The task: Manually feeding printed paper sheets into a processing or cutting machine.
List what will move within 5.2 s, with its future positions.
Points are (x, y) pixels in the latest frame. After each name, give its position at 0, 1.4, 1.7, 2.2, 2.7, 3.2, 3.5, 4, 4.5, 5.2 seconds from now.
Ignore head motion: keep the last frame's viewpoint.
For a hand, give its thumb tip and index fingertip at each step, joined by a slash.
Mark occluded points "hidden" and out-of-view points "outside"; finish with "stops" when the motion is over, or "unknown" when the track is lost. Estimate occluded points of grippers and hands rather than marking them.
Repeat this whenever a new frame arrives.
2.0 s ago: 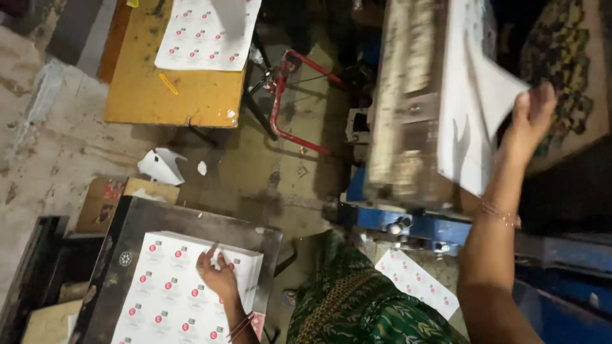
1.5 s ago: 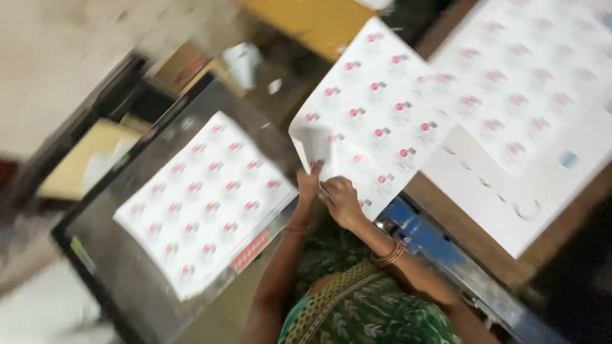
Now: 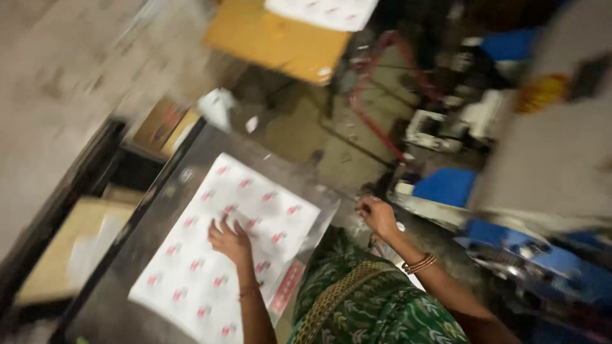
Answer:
white sheet printed with red logos: hidden (216, 253) (211, 256) (222, 250) (269, 216) (269, 216) (269, 216) (269, 216) hidden hidden
white sheet printed with red logos: hidden hidden hidden hidden hidden (568, 70) (516, 115) (223, 207) (217, 241) (219, 238)
left hand: (234, 223)/(222, 217) (168, 291)/(172, 304) (140, 289)/(122, 295) (151, 266)/(137, 271) (281, 201)/(274, 191) (320, 195)/(313, 183) (272, 229)/(264, 219) (200, 267)/(204, 275) (142, 274)/(121, 275) (147, 267)/(131, 266)
right hand: (361, 212)/(360, 202) (288, 228)/(281, 215) (307, 233)/(285, 202) (310, 225)/(306, 198) (521, 173)/(509, 175) (519, 128)/(542, 133) (511, 121)/(521, 121) (260, 265)/(245, 243) (301, 231)/(280, 189) (222, 281)/(207, 257)

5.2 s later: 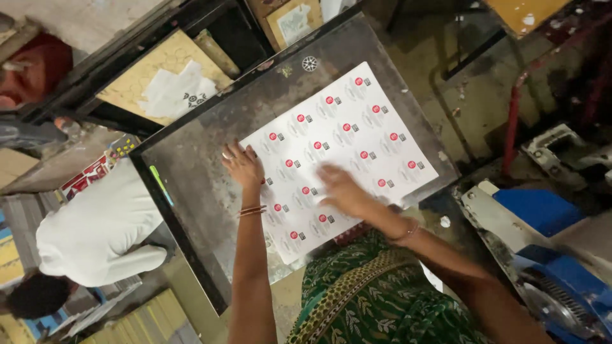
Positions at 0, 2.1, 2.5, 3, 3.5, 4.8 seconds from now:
white sheet printed with red logos: (335, 161) (419, 175) (419, 175) (419, 175) (419, 175) hidden
white sheet printed with red logos: hidden hidden outside outside (455, 110) (284, 160)
right hand: (322, 205)/(318, 174) (496, 254)/(492, 252) outside outside (489, 201)/(483, 189) outside

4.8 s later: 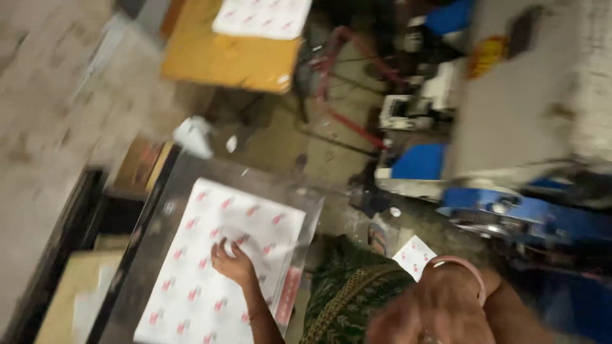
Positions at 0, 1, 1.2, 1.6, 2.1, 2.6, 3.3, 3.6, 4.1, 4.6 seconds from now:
white sheet printed with red logos: hidden (323, 141) (257, 205) (216, 264) (227, 260) (217, 274) (217, 274) (217, 274) hidden hidden
white sheet printed with red logos: hidden (424, 84) hidden hidden hidden hidden (465, 99) (328, 159) (214, 276) (223, 270)
left hand: (232, 244)/(222, 240) (295, 201)/(283, 199) (221, 265)/(215, 267) (174, 316)/(160, 325) (165, 300)/(163, 297) (279, 211)/(271, 203) (306, 206)/(296, 195) (279, 223)/(276, 227) (184, 340)/outside (169, 304)/(161, 308)
right hand: (425, 303)/(370, 256) (324, 217)/(310, 209) (303, 228)/(292, 224) (292, 238)/(278, 215) (304, 227)/(290, 204) (402, 176)/(401, 176) (417, 118)/(419, 114) (306, 240)/(289, 225) (287, 257)/(264, 237) (307, 227)/(305, 205)

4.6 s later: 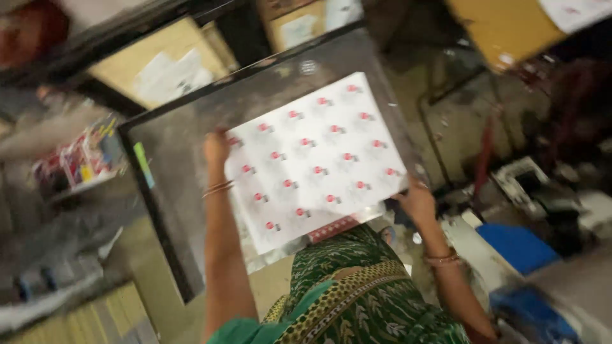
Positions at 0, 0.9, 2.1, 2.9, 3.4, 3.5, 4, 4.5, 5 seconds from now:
white sheet printed with red logos: (311, 162) (359, 168) hidden hidden hidden hidden hidden hidden hidden
white sheet printed with red logos: hidden outside (304, 157) (386, 168) (386, 168) (386, 168) (386, 168) hidden hidden
white sheet printed with red logos: hidden outside hidden hidden outside outside (397, 159) (308, 166) (318, 164)
left hand: (233, 138)/(225, 133) (417, 180)/(416, 165) (215, 139)/(199, 128) (377, 163)/(376, 152) (432, 180)/(435, 168) (436, 187)/(440, 174) (290, 156)/(284, 156) (219, 143)/(199, 131) (251, 137)/(239, 127)
right hand: (393, 197)/(410, 180) outside (387, 202)/(398, 160) outside outside outside (401, 208)/(400, 188) (388, 203)/(396, 163) (401, 204)/(414, 182)

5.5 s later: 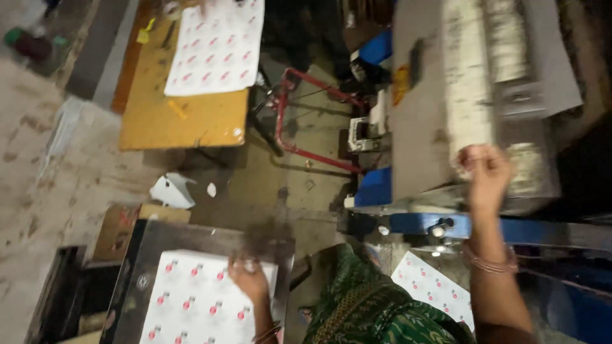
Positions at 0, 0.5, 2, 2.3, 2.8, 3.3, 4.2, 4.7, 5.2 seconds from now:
white sheet printed with red logos: (555, 67) (412, 67) (197, 335) (198, 297) (198, 297) (198, 297) hidden hidden hidden
white sheet printed with red logos: hidden (326, 36) hidden hidden (483, 48) (258, 228) (214, 330) (199, 303) (199, 303)
white sheet printed with red logos: hidden hidden hidden hidden (282, 18) (282, 18) hidden hidden (499, 50)
left hand: (256, 259)/(244, 249) (279, 254)/(268, 247) outside (218, 297)/(206, 295) (249, 256)/(239, 249) (212, 298)/(207, 304) outside (221, 296)/(210, 292) (242, 268)/(232, 262)
right hand: (464, 150)/(462, 152) (396, 135)/(400, 130) (279, 282)/(267, 262) (350, 225)/(346, 222) (448, 109)/(480, 108) (267, 307)/(252, 298) (276, 278)/(267, 267) (339, 231)/(339, 230) (468, 105)/(516, 104)

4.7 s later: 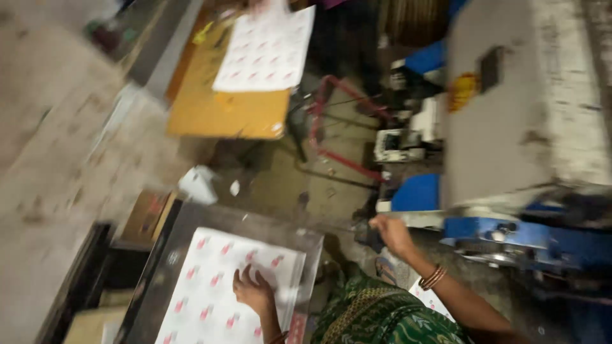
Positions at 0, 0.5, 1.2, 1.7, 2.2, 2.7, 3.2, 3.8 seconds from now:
white sheet printed with red logos: hidden (547, 61) (242, 280) (232, 313) (221, 299) (221, 299) (221, 299) hidden
white sheet printed with red logos: hidden (289, 11) (289, 11) (289, 11) (289, 11) (289, 11) (455, 90) (217, 318)
left hand: (254, 273)/(244, 267) (278, 246)/(269, 239) outside outside (192, 322)/(179, 322) (281, 236)/(271, 227) (308, 235)/(295, 227) outside
right hand: (376, 221)/(376, 221) (515, 110)/(563, 111) (289, 284)/(275, 274) (302, 275)/(277, 245) (314, 247)/(312, 240) (535, 146)/(548, 146) (423, 141)/(426, 136) (288, 296)/(274, 286)

